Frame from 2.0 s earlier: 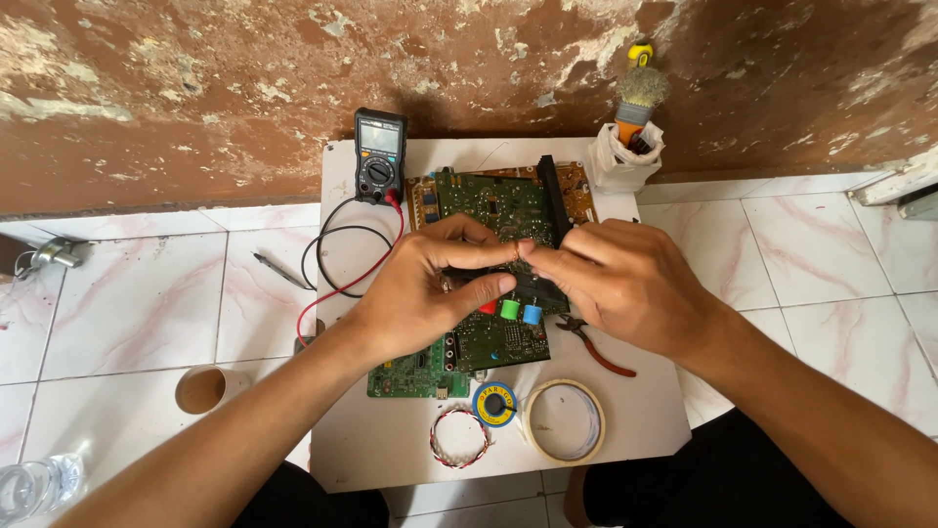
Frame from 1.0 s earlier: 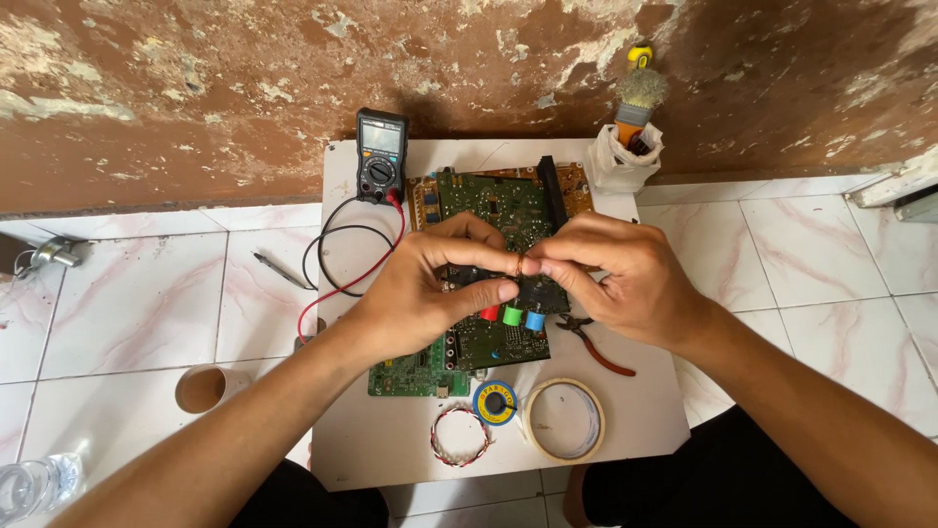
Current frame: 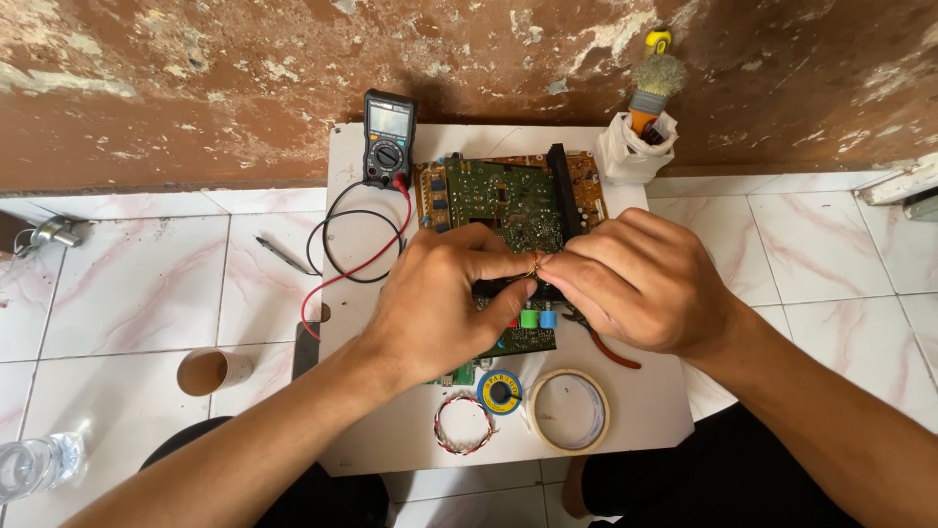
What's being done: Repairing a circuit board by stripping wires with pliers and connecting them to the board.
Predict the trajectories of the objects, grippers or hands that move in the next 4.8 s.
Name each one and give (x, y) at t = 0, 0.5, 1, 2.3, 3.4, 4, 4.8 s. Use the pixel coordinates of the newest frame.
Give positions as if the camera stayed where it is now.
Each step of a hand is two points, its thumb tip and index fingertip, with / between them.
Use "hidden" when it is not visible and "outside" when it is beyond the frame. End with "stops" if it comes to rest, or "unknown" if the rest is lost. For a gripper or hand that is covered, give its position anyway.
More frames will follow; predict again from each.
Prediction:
small copper wire coil: (535, 265) (543, 283) (535, 267) (538, 264) (535, 260) (541, 269) (536, 260)
left hand: (518, 286)/(541, 257) (538, 309)/(551, 293) (533, 281)/(542, 278) (536, 283)/(551, 274) (527, 266)/(542, 259) (537, 292)/(554, 275) (534, 285)/(539, 247)
right hand: (554, 260)/(549, 264) (560, 271)/(553, 277) (557, 266)/(547, 262) (543, 277)/(540, 254) (551, 275)/(542, 248) (547, 287)/(539, 256) (549, 282)/(546, 242)

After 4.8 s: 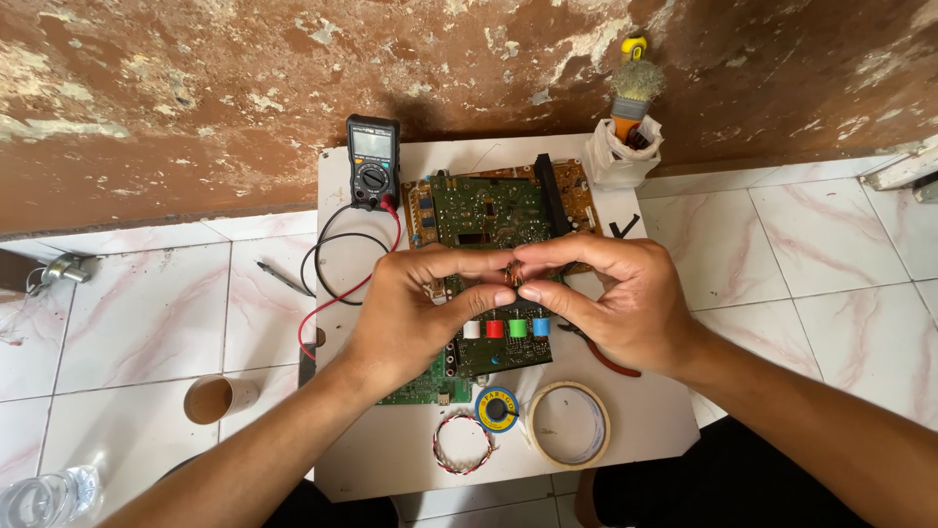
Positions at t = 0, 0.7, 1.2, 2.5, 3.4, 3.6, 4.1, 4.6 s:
black module with coloured knobs: (506, 312) (514, 325) (512, 330) (514, 336) (507, 332) stops
left hand: (512, 299)/(515, 261) (509, 305)/(513, 277) (514, 312)/(517, 283) (515, 323)/(523, 299) (511, 315)/(519, 296) (510, 314)/(521, 296) (521, 318)/(525, 295) (515, 320)/(513, 298)
right hand: (527, 295)/(521, 256) (518, 295)/(518, 270) (525, 300)/(519, 297) (517, 318)/(518, 298) (519, 303)/(524, 294) (517, 303)/(521, 295) (525, 291)/(533, 296) (523, 295)/(522, 297)

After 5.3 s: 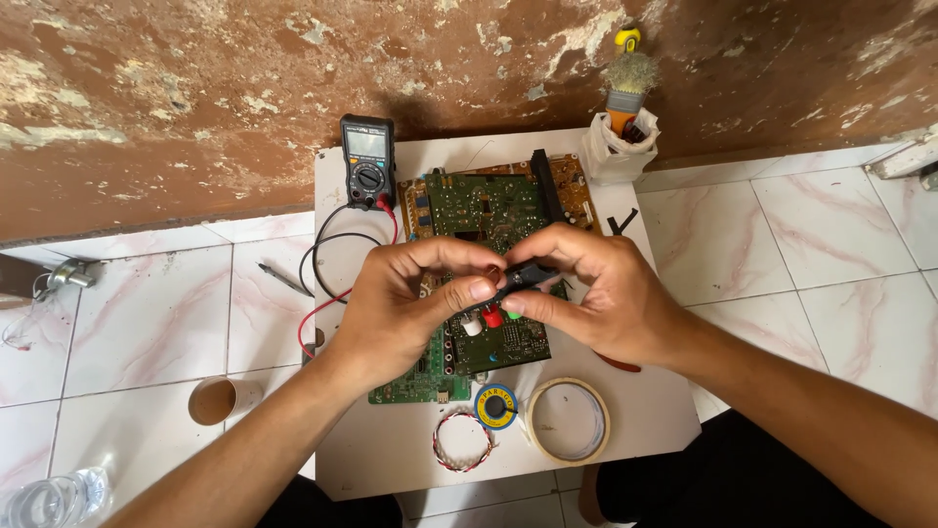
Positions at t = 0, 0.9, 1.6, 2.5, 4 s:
black module with coloured knobs: (507, 293) (497, 319) (497, 331) stops
small copper wire coil: (498, 279) (502, 291) (509, 290) stops
left hand: (492, 293)/(498, 273) (498, 304)/(506, 302) (500, 310)/(508, 293) (506, 311)/(508, 311) (502, 300)/(513, 297)
right hand: (515, 313)/(512, 270) (508, 312)/(504, 284) (510, 300)/(513, 278) (505, 308)/(514, 295) (510, 310)/(517, 281)

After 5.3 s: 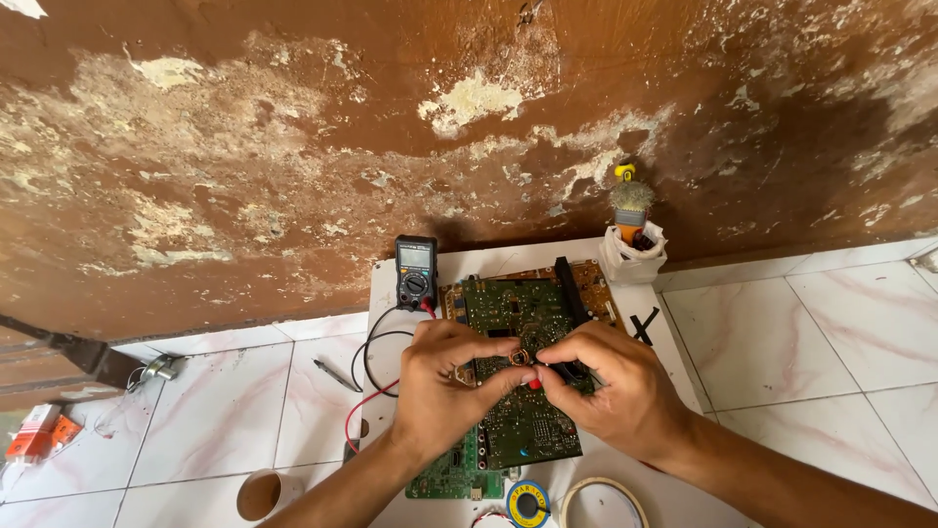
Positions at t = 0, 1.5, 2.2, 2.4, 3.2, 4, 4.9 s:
black module with coloured knobs: (545, 375) (527, 383) (532, 384) (533, 385) (527, 386) (528, 387) (538, 382)
right hand: (545, 376)/(550, 361) (536, 375)/(528, 359) (538, 374)/(528, 358) (539, 378)/(529, 361) (536, 382)/(528, 368) (538, 381)/(531, 365) (539, 382)/(540, 352)

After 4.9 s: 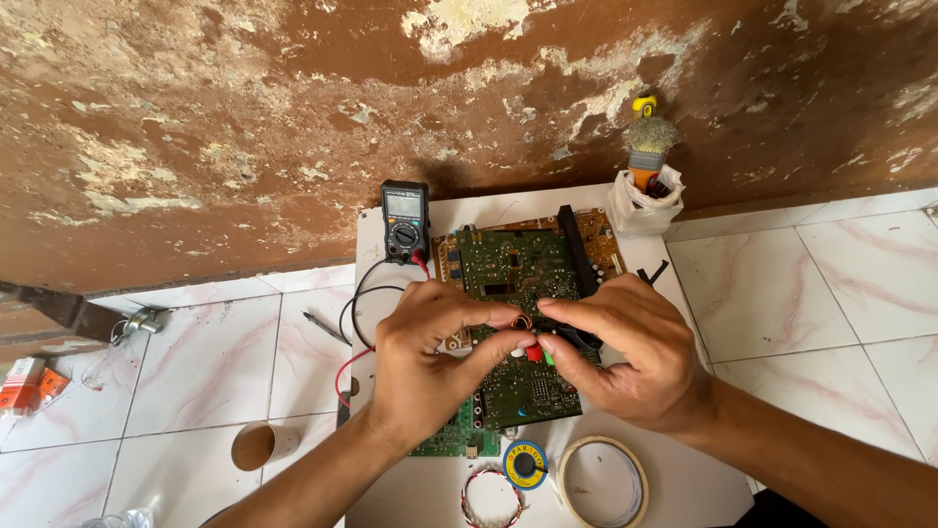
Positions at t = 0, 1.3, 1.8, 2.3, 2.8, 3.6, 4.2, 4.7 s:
small copper wire coil: (522, 323) (531, 329) (528, 331) stops
left hand: (525, 344)/(510, 315) (522, 362)/(515, 306) (519, 353)/(527, 323) (516, 351)/(527, 320) (521, 352)/(522, 331) (517, 349)/(537, 329) (540, 368)/(524, 319) (523, 353)/(533, 332)

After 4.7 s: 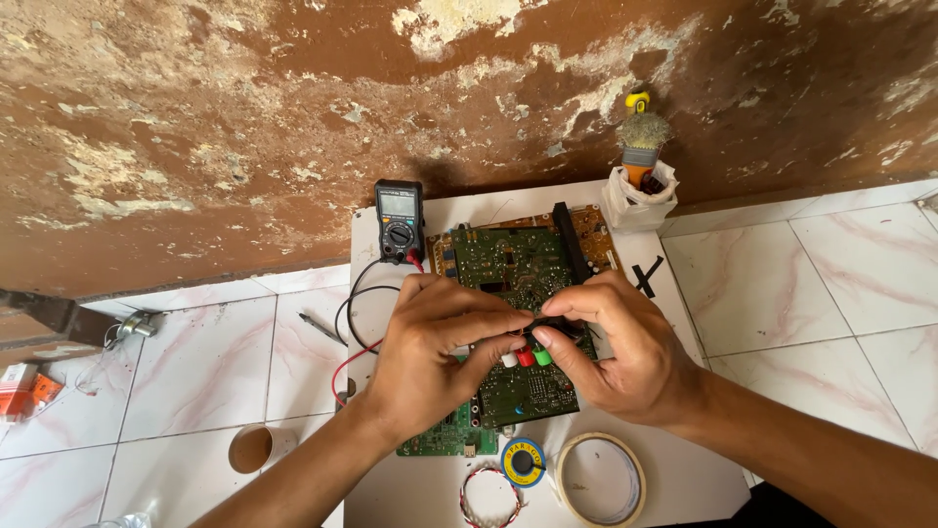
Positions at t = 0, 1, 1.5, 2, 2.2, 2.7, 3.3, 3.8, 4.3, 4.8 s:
left hand: (519, 347)/(528, 327) (529, 358)/(529, 316) (520, 344)/(526, 325) (499, 340)/(531, 317) (495, 341)/(529, 317) (491, 349)/(535, 315) (518, 354)/(517, 308) (520, 352)/(519, 326) stops

